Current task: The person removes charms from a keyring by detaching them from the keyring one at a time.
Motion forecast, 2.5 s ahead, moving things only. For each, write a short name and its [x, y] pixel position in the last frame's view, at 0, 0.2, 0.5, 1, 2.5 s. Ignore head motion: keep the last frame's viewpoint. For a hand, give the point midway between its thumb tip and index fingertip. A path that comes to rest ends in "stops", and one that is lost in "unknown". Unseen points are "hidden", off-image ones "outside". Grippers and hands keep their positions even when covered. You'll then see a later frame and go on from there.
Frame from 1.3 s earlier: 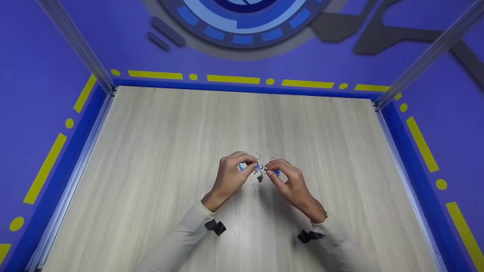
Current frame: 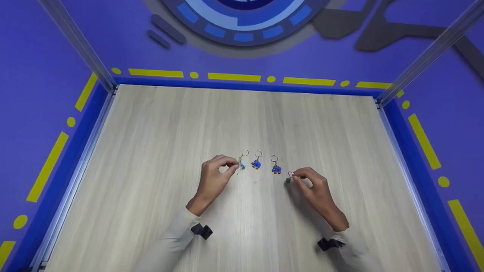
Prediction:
silver keyring with small key: [238, 168] [234, 171] [228, 172] [227, 169] [226, 160]
left hand: [242, 168] [235, 170] [229, 171] [229, 167] [229, 162]
right hand: [295, 180] [297, 179] [297, 175] [296, 169] [294, 164]

